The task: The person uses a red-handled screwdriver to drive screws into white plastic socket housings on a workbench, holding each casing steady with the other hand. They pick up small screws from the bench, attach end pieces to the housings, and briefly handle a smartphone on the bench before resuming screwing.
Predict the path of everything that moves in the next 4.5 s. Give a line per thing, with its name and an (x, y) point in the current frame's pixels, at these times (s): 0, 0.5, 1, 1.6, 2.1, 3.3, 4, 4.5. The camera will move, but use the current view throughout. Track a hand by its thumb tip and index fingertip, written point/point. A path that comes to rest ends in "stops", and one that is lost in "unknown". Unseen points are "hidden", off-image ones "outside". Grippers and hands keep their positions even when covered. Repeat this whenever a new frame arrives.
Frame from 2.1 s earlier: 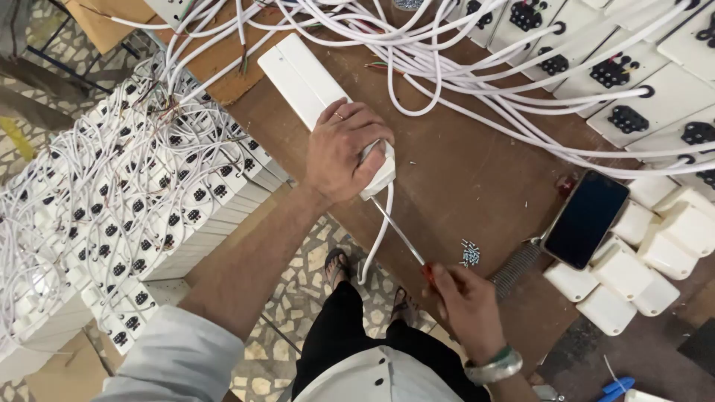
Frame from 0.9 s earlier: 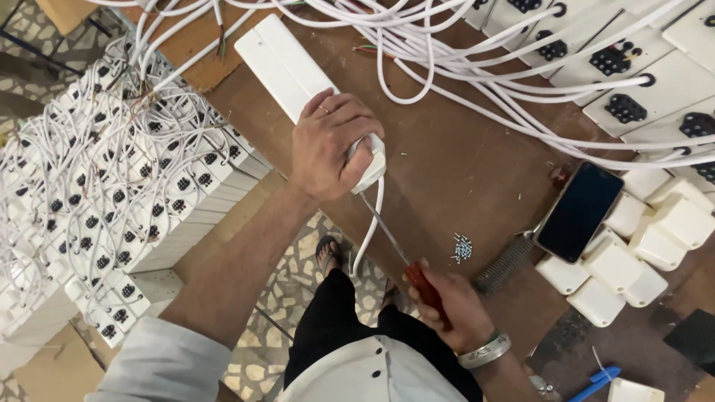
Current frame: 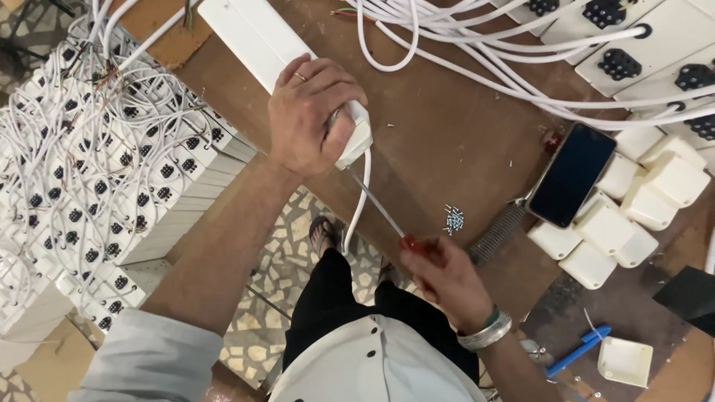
white rectangular casing with end cap and cable: (281, 69) (281, 70) (284, 65) (293, 86) stops
red-handled screwdriver: (400, 233) (398, 231) (400, 233) (455, 286) (482, 313) (477, 276) (479, 275) (463, 276)
small metal screw: hidden hidden hidden hidden hidden (415, 195) (415, 208) (403, 206)
left hand: (350, 119)/(358, 101) (349, 121)/(357, 103) (346, 112)/(358, 95) (446, 191)/(451, 181) (449, 210)/(453, 206) (405, 188)/(411, 191) (409, 195)/(411, 204) (396, 196)/(401, 203)
right hand: (409, 254)/(406, 248) (412, 250)/(408, 242) (414, 239)/(404, 244) (458, 303)/(454, 297) (492, 336)/(493, 322) (490, 300)/(489, 285) (487, 295)/(499, 278) (474, 292)/(479, 280)

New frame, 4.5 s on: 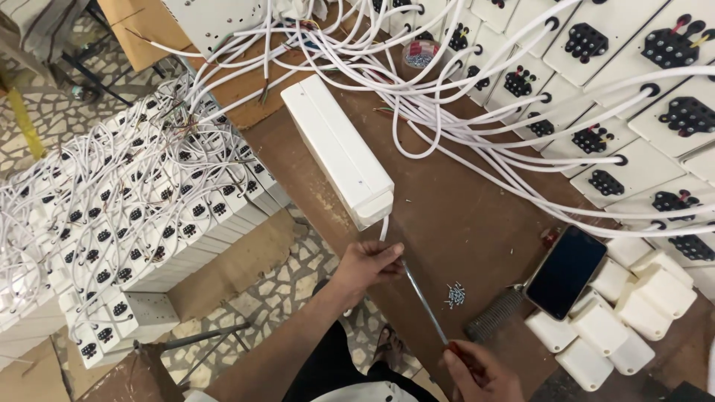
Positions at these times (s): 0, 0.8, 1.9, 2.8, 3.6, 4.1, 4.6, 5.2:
white rectangular casing with end cap and cable: (337, 150) (331, 144) (338, 138) (337, 129) (342, 133) (342, 132) (341, 135) (346, 136)
red-handled screwdriver: (445, 339) (438, 278) (434, 277) (435, 268) (438, 267) (441, 264) (449, 263) (444, 270)
small metal screw: (402, 259) (391, 208) (391, 207) hidden hidden hidden hidden hidden
left hand: (398, 249)/(400, 257) (364, 207)/(375, 207) (371, 204)/(378, 212) (398, 156)/(382, 168) (403, 156)/(385, 163) (399, 159)/(390, 162) (399, 163)/(386, 167) (401, 165)/(397, 166)
right hand: (453, 356)/(459, 346) (447, 309)/(459, 290) (439, 303)/(443, 291) (441, 288)/(440, 284) (460, 283)/(444, 297) (452, 282)/(444, 287) (452, 291)/(462, 277) (454, 280)/(445, 282)

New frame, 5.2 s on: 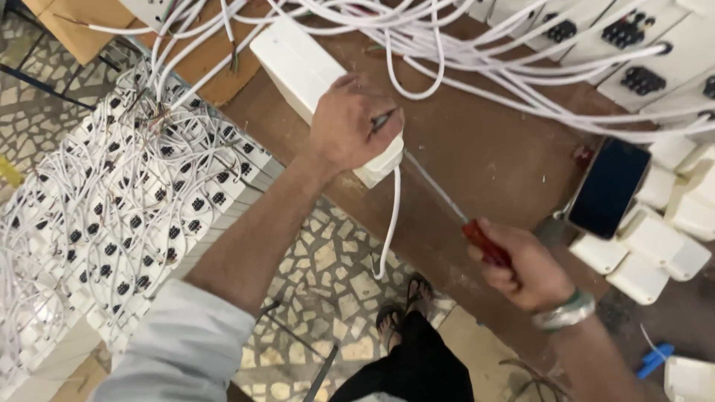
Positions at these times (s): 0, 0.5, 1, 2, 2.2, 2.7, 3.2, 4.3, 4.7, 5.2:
white rectangular casing with end cap and cable: (326, 98) (315, 96) (310, 88) (310, 95) (311, 90) (312, 85) (310, 94) (311, 93) (310, 96) (309, 79)
red-handled screwdriver: (463, 218) (456, 208) (454, 201) (460, 204) (457, 202) (459, 195) (458, 199) (459, 202) (447, 214) (451, 200)
left hand: (395, 117)/(390, 120) (385, 109)/(375, 120) (382, 105)/(375, 109) (384, 105)/(379, 108) (383, 106)/(376, 109) (382, 94)/(379, 106) (381, 98)/(374, 108) (380, 101)/(376, 112) stops
right hand: (476, 225)/(466, 229) (485, 219)/(473, 233) (469, 222)/(459, 224) (479, 212)/(480, 198) (470, 220)/(463, 224) (471, 220)/(469, 203) (470, 226)/(478, 204) (478, 212)/(469, 211) (466, 213)/(457, 232) (458, 217)/(459, 211)

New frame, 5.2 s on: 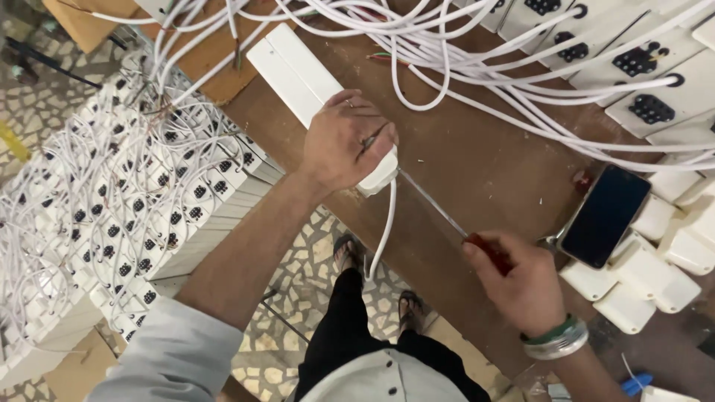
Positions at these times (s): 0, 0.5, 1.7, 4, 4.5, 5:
white rectangular casing with end cap and cable: (322, 106) (323, 107) (321, 116) (344, 146) (334, 137) (312, 131)
red-handled screwdriver: (461, 232) (459, 234) (460, 236) (429, 269) (434, 269) (448, 272)
left hand: (392, 138)/(385, 144) (389, 133)/(381, 143) (391, 131)/(380, 140) (391, 146)/(377, 146) (388, 153)/(383, 156) (378, 149)/(378, 150)
right hand: (468, 252)/(469, 244) (465, 260)/(472, 242) (472, 245)/(465, 242) (430, 280)/(442, 271) (441, 279)/(446, 276) (454, 279)/(453, 276)

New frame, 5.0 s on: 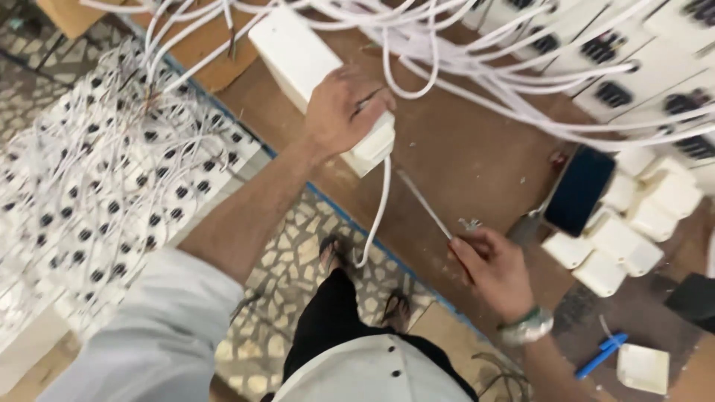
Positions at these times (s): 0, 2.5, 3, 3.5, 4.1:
white rectangular casing with end cap and cable: (322, 89) (318, 82) (415, 387) outside outside
red-handled screwdriver: (448, 234) (454, 126) (454, 126) hidden hidden
right hand: (455, 241)/(453, 240) (317, 153)/(369, 115) outside outside outside

